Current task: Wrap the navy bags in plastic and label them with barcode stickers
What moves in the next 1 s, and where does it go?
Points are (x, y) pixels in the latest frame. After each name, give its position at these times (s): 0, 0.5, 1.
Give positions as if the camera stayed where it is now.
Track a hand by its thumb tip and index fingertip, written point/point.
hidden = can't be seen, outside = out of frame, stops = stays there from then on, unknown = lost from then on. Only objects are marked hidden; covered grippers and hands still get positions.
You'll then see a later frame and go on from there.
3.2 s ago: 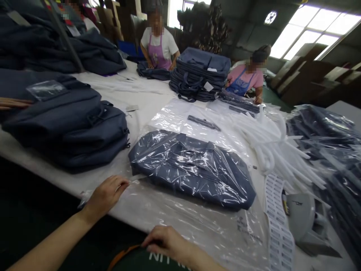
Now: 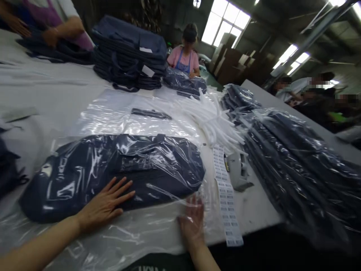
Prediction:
navy duffel bag: (116, 173) (121, 172) (126, 171)
clear plastic bag: (113, 196) (118, 189) (124, 181)
right hand: (181, 218)/(190, 202) (227, 207)/(215, 207) (218, 176)/(213, 186)

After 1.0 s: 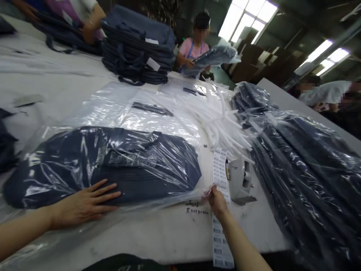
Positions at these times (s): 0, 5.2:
right hand: (213, 184)/(207, 193) (259, 187)/(262, 188)

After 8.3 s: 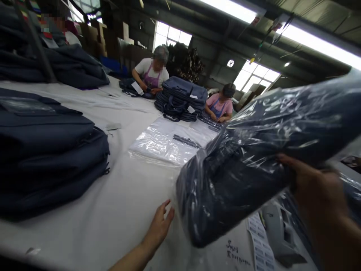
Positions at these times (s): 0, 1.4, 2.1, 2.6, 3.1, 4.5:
navy duffel bag: (262, 154) (152, 214) (175, 203) stops
clear plastic bag: (262, 154) (148, 215) (177, 206) stops
barcode sticker sheet: (259, 242) (259, 242) (259, 242) (271, 253) (275, 251) (255, 235)
small barcode sticker: hidden hidden hidden hidden outside (170, 190)
right hand: (275, 154)/(277, 153) (213, 242)/(215, 221) outside outside outside (173, 189)/(177, 183)

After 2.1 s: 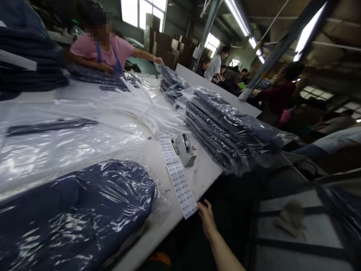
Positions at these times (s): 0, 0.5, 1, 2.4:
barcode sticker sheet: (177, 175) (176, 173) (178, 170) (144, 185)
small barcode sticker: hidden hidden (189, 200) outside
right hand: (199, 200)/(203, 198) (195, 199)/(199, 191) (191, 204)/(189, 201) outside/(16, 217)

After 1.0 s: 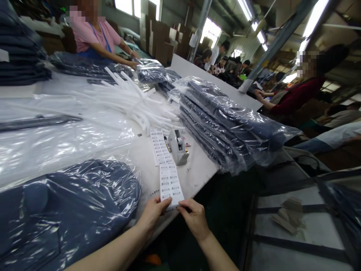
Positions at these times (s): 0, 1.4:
barcode sticker sheet: (166, 169) (116, 192)
small barcode sticker: (177, 202) outside
left hand: (173, 198)/(172, 199) outside
right hand: (179, 207)/(177, 204) outside

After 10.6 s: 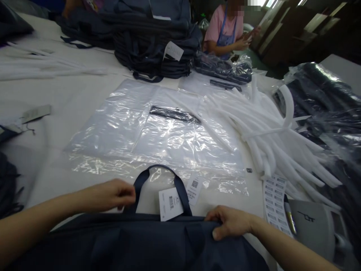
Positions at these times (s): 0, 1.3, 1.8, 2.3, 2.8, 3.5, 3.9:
navy duffel bag with hang tags: (147, 242) (199, 270) outside (170, 270) (198, 268) outside outside
black and white hang tags: (176, 202) (211, 213) (206, 226) (196, 201) (205, 202) (196, 192) (195, 190)
right hand: (213, 237)/(206, 230) (211, 211)/(202, 203) (211, 228)/(191, 213) (197, 201)/(192, 180) (208, 196)/(205, 184) (219, 237)/(212, 239) (224, 221)/(213, 215)

